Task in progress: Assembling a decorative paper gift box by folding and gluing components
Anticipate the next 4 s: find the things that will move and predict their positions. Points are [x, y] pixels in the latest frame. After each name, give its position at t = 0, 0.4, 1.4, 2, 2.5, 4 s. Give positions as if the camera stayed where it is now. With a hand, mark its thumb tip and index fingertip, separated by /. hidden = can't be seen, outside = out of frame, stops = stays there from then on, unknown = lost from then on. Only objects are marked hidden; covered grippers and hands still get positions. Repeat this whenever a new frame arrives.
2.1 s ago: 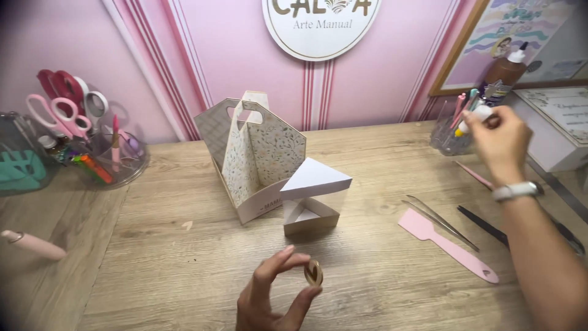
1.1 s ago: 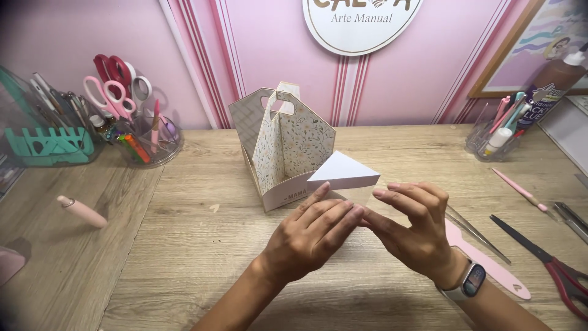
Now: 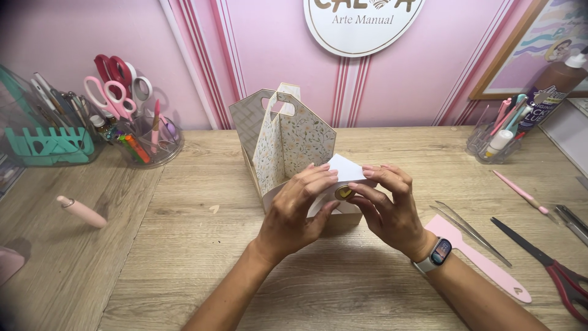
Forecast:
white triangular paper lid: [345, 172] [344, 171] [342, 173] [347, 174] [352, 172] [342, 196]
triangular box with clear walls and kraft base: [340, 211] [340, 211] [336, 213] [335, 214] [338, 211] [325, 242]
left hand: [341, 201]/[341, 177] [342, 197]/[344, 178] [341, 189]/[336, 165] [345, 190]/[356, 142] [344, 198]/[351, 162] [344, 219]/[338, 170]
right hand: [349, 197]/[350, 185] [349, 196]/[349, 184] [352, 191]/[357, 179] [357, 228]/[371, 153] [339, 235]/[338, 181] [353, 201]/[374, 176]

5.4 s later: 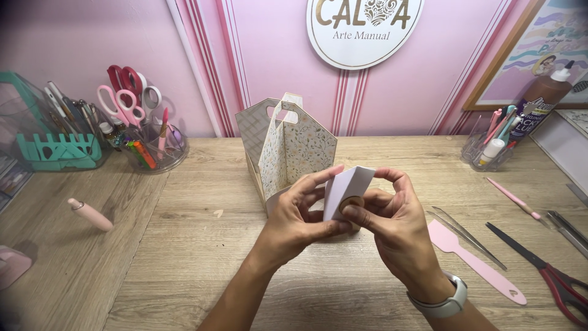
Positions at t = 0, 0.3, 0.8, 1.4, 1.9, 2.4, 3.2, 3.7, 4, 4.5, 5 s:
round gold seal: [351, 205] [350, 207] [353, 206] [355, 206] [354, 208] [343, 198] [346, 186] [346, 188] [347, 189] [344, 193] [344, 195]
white triangular paper lid: [345, 193] [345, 194] [345, 193] [346, 194] [346, 193] [342, 180] [349, 172] [347, 173] [346, 173] [344, 179] [345, 180]
left hand: [347, 228]/[341, 170] [345, 228]/[338, 170] [345, 228]/[336, 167] [346, 232]/[338, 169] [344, 230]/[336, 165] [326, 210]/[331, 152] [320, 191]/[330, 162] [327, 190]/[336, 160] [335, 186]/[336, 147] [331, 185]/[339, 159] [330, 193]/[328, 158]
right hand: [350, 211]/[370, 176] [349, 211]/[368, 174] [348, 218]/[369, 174] [347, 214]/[370, 177] [354, 206]/[375, 174] [378, 199]/[380, 169] [379, 190]/[381, 168] [375, 189]/[370, 174] [374, 185]/[359, 166] [367, 190]/[354, 174] [369, 196]/[369, 164]

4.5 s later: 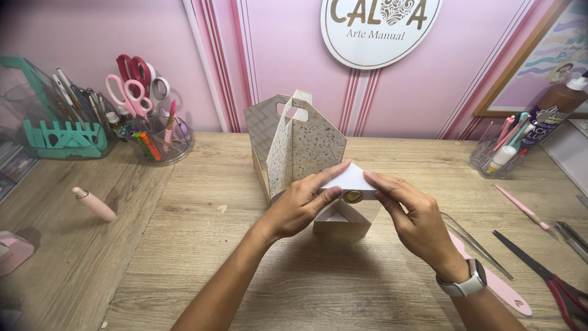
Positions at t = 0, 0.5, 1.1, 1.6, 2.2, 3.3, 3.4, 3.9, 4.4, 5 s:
round gold seal: [352, 196] [352, 197] [350, 196] [349, 196] [355, 197] [357, 199] [360, 200] [372, 178] [349, 217] [345, 219]
white triangular paper lid: [353, 181] [354, 182] [349, 180] [349, 181] [356, 184] [356, 185] [357, 187] [371, 162] [348, 203] [348, 209]
triangular box with clear walls and kraft base: [345, 218] [345, 218] [345, 218] [345, 218] [345, 218] [347, 224] [348, 224] [343, 212] [337, 235] [333, 241]
left hand: [340, 187]/[349, 160] [338, 195]/[338, 159] [332, 190]/[337, 181] [331, 191]/[336, 181] [309, 228]/[309, 204] [275, 194]/[257, 177] [275, 194]/[270, 188] [274, 187]/[249, 170] [301, 219]/[294, 195] [348, 233]/[364, 189]
right hand: [376, 194]/[364, 177] [378, 200]/[380, 168] [348, 192]/[348, 180] [349, 192]/[348, 181] [399, 212]/[391, 174] [371, 218]/[340, 163] [372, 215]/[345, 175] [380, 192]/[351, 150] [365, 231]/[333, 165] [371, 230]/[358, 203]

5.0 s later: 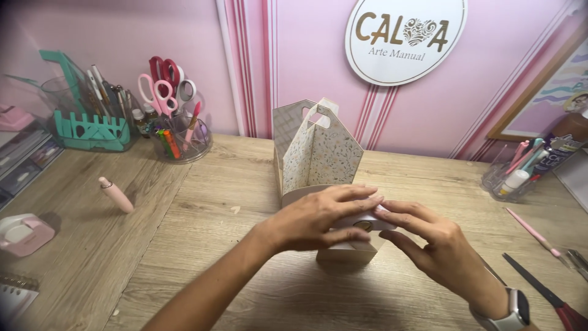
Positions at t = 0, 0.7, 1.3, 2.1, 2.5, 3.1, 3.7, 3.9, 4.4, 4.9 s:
round gold seal: [363, 226] [367, 225] [363, 228] [476, 189] [416, 191] [375, 157] [346, 159] [347, 166] [344, 173] [345, 173]
white triangular paper lid: [365, 217] [366, 212] [364, 215] [482, 180] [428, 179] [376, 141] [348, 148] [348, 155] [345, 163] [345, 163]
triangular box with clear walls and kraft base: [348, 248] [351, 247] [352, 246] [436, 212] [385, 196] [356, 173] [343, 179] [342, 183] [341, 185] [340, 187]
patterned paper gift caddy with handle: [316, 157] [316, 157] [316, 157] [310, 166] [339, 166] stops
left hand: [365, 241]/[382, 199] [370, 227]/[384, 179] [319, 257]/[330, 241] [328, 223]/[301, 188] [307, 204]/[302, 184] [323, 182]/[327, 178] [314, 188]/[317, 187] [312, 192]/[313, 192] [312, 192]/[313, 191] [299, 210]/[296, 216]
right hand: [386, 239]/[376, 212] [385, 237]/[373, 212] [371, 273]/[352, 236] [434, 245]/[429, 196] [426, 182]/[393, 196] [373, 193]/[372, 170] [366, 189]/[369, 186] [363, 194]/[365, 194] [367, 198]/[368, 197] [367, 130]/[369, 106]

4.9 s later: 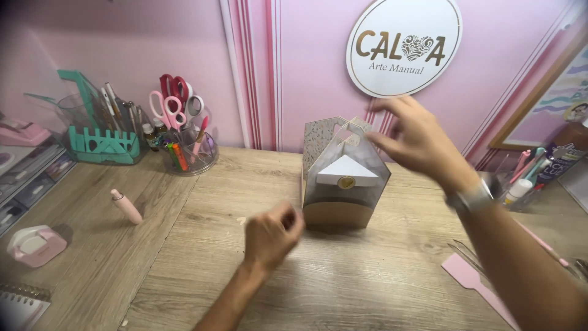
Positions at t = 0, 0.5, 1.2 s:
round gold seal: [346, 182] [363, 177] hidden
white triangular paper lid: [346, 172] [362, 166] hidden
triangular box with clear walls and kraft base: [342, 196] [356, 189] hidden
patterned paper gift caddy with handle: [343, 176] [348, 171] [353, 168]
left hand: [302, 218]/[299, 224] [331, 265]/[321, 264] [346, 125]/[366, 118]
right hand: [367, 140]/[369, 117] [360, 130]/[362, 125] [414, 136]/[418, 122]

